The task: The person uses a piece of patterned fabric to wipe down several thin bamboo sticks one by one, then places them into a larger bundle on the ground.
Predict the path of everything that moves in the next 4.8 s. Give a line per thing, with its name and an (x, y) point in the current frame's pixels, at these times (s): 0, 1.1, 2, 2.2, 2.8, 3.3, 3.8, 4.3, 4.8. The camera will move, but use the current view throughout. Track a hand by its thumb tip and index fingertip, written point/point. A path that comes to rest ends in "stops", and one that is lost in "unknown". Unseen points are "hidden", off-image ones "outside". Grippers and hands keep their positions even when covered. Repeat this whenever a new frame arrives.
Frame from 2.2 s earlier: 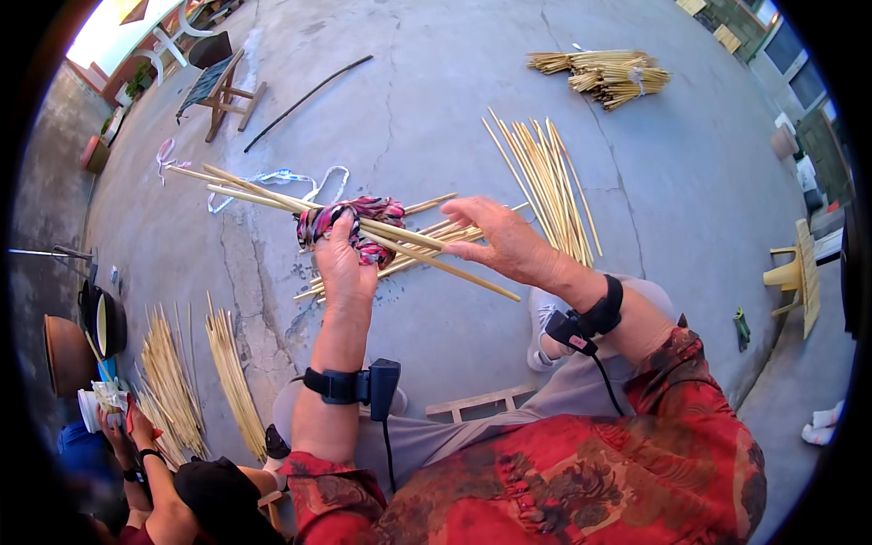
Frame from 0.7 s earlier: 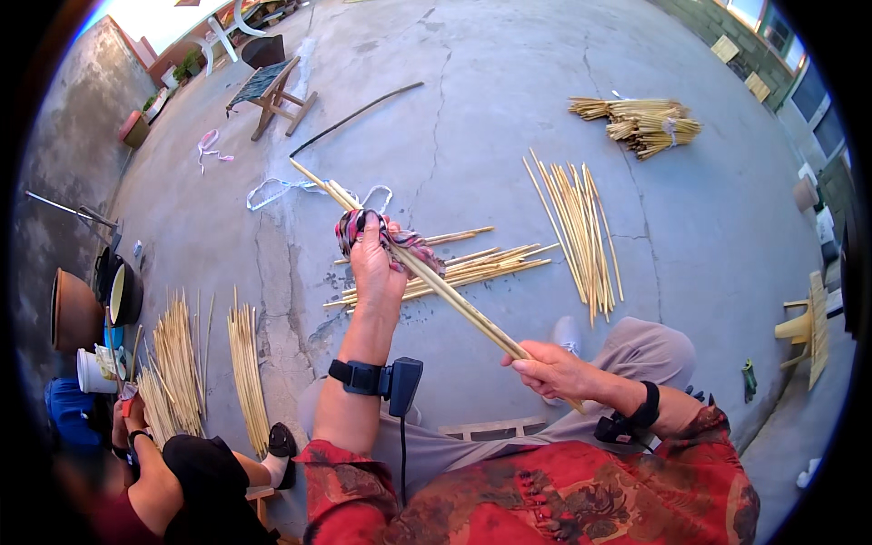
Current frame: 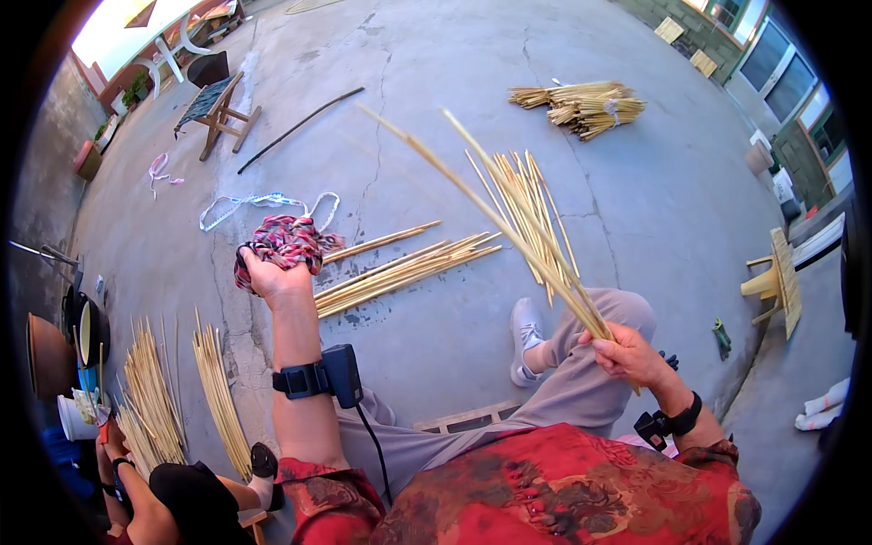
pink patterned cloth: (287, 245) (296, 244) (332, 297) (343, 300) (352, 297) (355, 293) (361, 299) (343, 308) (348, 311)
small bunch of pale bamboo sticks: (518, 225) (436, 312) (550, 215) (551, 214) hidden hidden hidden hidden hidden
pair of bamboo sticks, one brownish: (375, 243) (375, 243) (375, 243) (375, 243) (375, 243) (375, 243) (375, 243) (364, 246) (355, 234)
left hand: (240, 246)/(260, 227) (251, 220)/(261, 221) (306, 265)/(315, 273) (312, 265)/(320, 272) (326, 267)/(330, 273) (331, 265)/(338, 272) (352, 280)/(358, 285) (340, 300)/(351, 308) (342, 299)/(358, 301)
right hand: (598, 341)/(583, 345) (569, 373)/(572, 372) (564, 269)/(569, 269) (567, 269)/(570, 267) (539, 266)/(552, 245) (556, 263)/(553, 246) (489, 244)/(482, 237) (409, 246)/(406, 246) (423, 240)/(422, 238)

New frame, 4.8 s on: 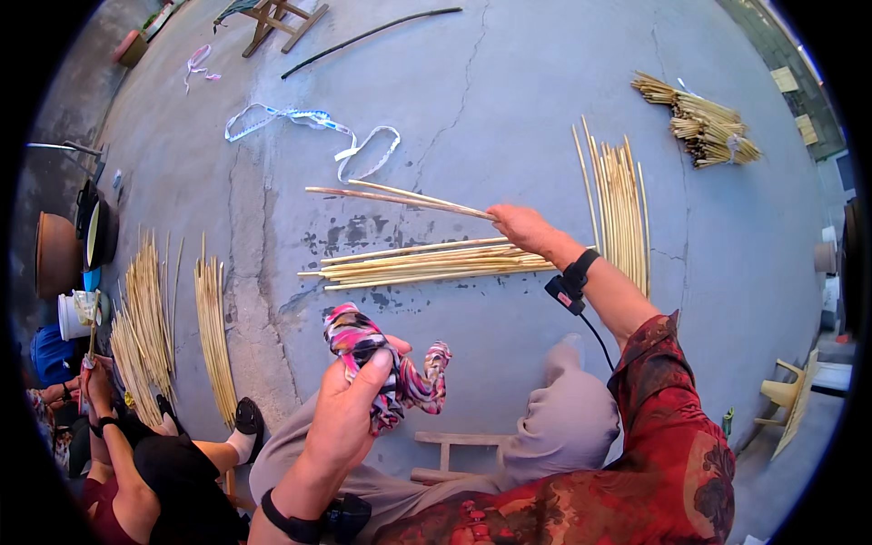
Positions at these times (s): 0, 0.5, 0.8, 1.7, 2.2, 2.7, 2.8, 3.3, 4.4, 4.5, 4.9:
pink patterned cloth: (384, 368) (433, 306) (442, 302) (390, 287) (457, 341) (495, 370) (506, 363) (547, 340) (502, 332) (497, 353) (503, 350)
pair of bamboo sticks, one brownish: (416, 200) (471, 408) (415, 375) (696, 448) (591, 328) (592, 290) (603, 311) (750, 296) (668, 266) (626, 277) (567, 302)
left hand: (379, 353)/(402, 349) (353, 268)/(427, 235) (446, 265)/(456, 264) (286, 246)/(369, 207) (345, 295)/(483, 262) (482, 322)/(511, 264) (504, 319)/(523, 264) (432, 273)/(500, 286) (485, 310)/(464, 239) (496, 327)/(471, 240) (498, 349)/(484, 248)
right hand: (500, 224)/(499, 219) (550, 325)/(525, 352) (482, 371)/(466, 390) (654, 452)/(643, 439) (555, 308)/(529, 297) (549, 346)/(545, 316) (541, 360)/(540, 323) (645, 295)/(638, 279) (589, 300)/(573, 286) (573, 307)/(556, 294) (528, 339)/(505, 329)

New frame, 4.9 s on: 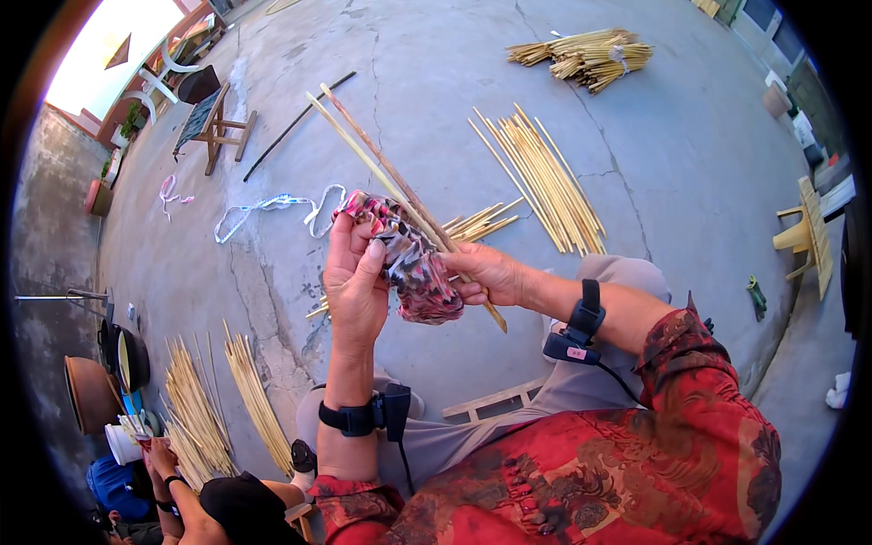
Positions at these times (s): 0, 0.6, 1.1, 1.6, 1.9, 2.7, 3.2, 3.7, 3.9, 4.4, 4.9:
pink patterned cloth: (411, 262) (425, 260) (443, 250) (439, 284) (425, 260) (408, 244) (381, 240) (392, 250) (396, 248) (396, 253) (361, 250)
pair of bamboo sticks, one brownish: (406, 202) (434, 139) (397, 183) (380, 150) (399, 124) (375, 236) (420, 273) (376, 254) (385, 253) (382, 240) (417, 279)
left hand: (379, 240)/(358, 200) (364, 245)/(359, 230) (403, 267)/(396, 260) (397, 247)/(424, 233) (394, 247)/(424, 226) (375, 222)/(394, 216) (332, 224)/(359, 218) (358, 229)/(373, 221) (356, 223)/(376, 210) (371, 229)/(385, 227) (332, 229)/(346, 225)
right hand: (438, 257)/(426, 261) (476, 221)/(468, 215) (489, 226)/(488, 215) (451, 220)/(448, 219) (466, 194)/(465, 195) (422, 269)/(435, 296) (535, 348)/(534, 334) (449, 296)/(456, 293) (451, 305)/(450, 319) (426, 285)/(429, 288) (537, 350)/(539, 350)

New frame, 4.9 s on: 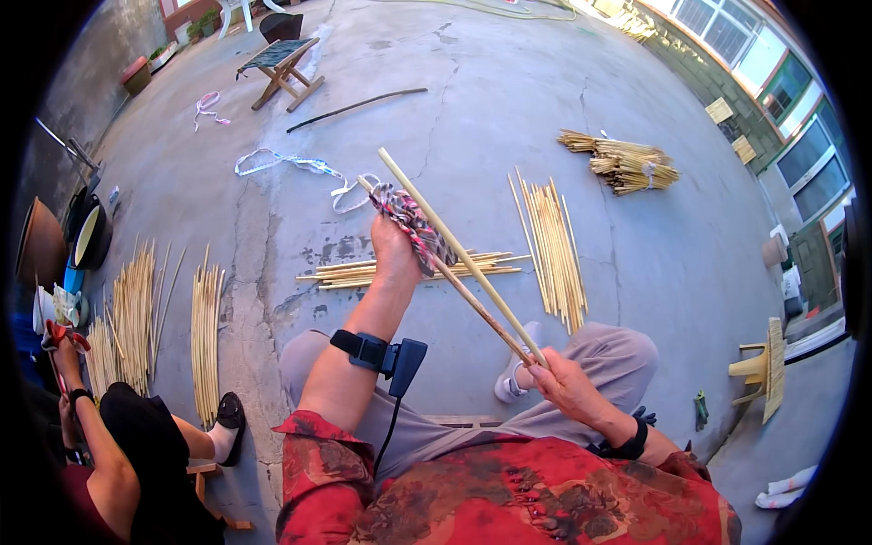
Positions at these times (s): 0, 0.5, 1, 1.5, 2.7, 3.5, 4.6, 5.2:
pink patterned cloth: (414, 226) (418, 229) (474, 263) (458, 252) (465, 255) (475, 304) (461, 275) (351, 221)
pair of bamboo sticks, one brownish: (456, 270) (431, 245) (464, 243) (454, 251) (461, 205) (558, 302) (459, 247) (615, 275)
left hand: (398, 197)/(412, 200) (402, 202)/(416, 206) (458, 227)/(473, 234) (440, 211)/(457, 219) (468, 226)/(472, 232) (464, 307)/(459, 302) (445, 231)/(454, 237) (308, 191)/(330, 187)
right hand: (532, 367)/(530, 370) (488, 314)/(485, 325) (503, 322)/(497, 333) (500, 313)/(490, 333) (516, 285)/(513, 273) (636, 306)/(638, 304) (471, 293)/(469, 301) (656, 353)/(648, 354)

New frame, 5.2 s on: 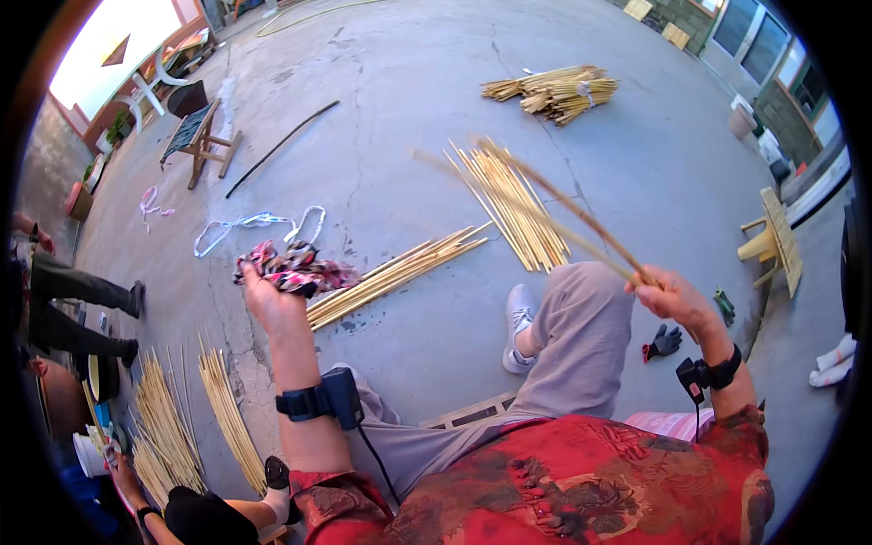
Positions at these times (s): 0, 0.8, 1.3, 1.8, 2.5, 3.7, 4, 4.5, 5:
pink patterned cloth: (293, 270) (336, 321) (339, 305) (309, 299) (329, 303) (297, 323) (299, 320) (304, 310) (317, 298)
pair of bamboo sticks, one brownish: (565, 218) (515, 202) hidden hidden hidden hidden hidden hidden hidden
small bunch of pale bamboo sticks: hidden hidden hidden hidden hidden (384, 281) (385, 281) (386, 277) (349, 244)
left hand: (244, 261)/(261, 248) (311, 292)/(320, 291) (306, 278)/(320, 275) (269, 280)/(283, 268) (295, 283)/(306, 280) (255, 311)/(267, 303) (260, 307)/(272, 299) (270, 298)/(284, 291) (279, 290)/(302, 273)
right hand: (639, 283)/(632, 286) (532, 229)/(536, 222) (550, 221)/(549, 217) (492, 173)/(487, 171) (515, 245)/(512, 245) (410, 274)/(403, 269) (412, 271)/(405, 269) (409, 269)/(405, 267) (405, 239)/(401, 244)

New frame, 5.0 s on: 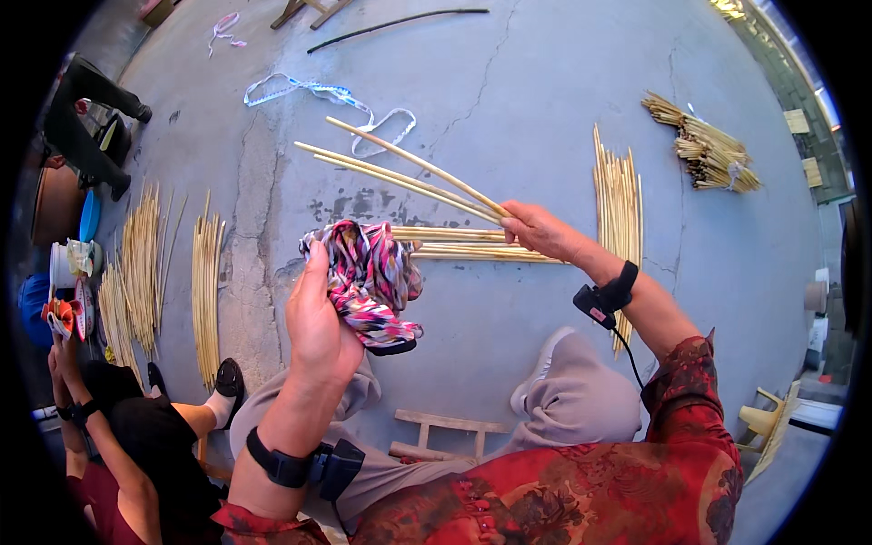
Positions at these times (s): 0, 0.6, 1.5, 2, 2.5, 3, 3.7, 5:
pink patterned cloth: (368, 279) (371, 227) (361, 284) (403, 270) (402, 275) (418, 254) (404, 242) (419, 257)
small bunch of pale bamboo sticks: (436, 188) (468, 137) (342, 160) (417, 182) (393, 172) (391, 220) (417, 269) (465, 334)
left hand: (315, 242)/(361, 230) (306, 199)/(348, 176) (343, 197)/(403, 184) (444, 230)/(435, 240) (394, 218)/(425, 192) (381, 193)/(402, 192) (353, 180)/(391, 184) (371, 190)/(401, 206)
right hand: (506, 223)/(497, 222) (518, 191)/(510, 191) (416, 266)/(406, 239) (468, 259)/(459, 249) (443, 249)/(444, 263) (436, 302)/(429, 309) (481, 367)/(476, 377) (531, 427)/(532, 430)

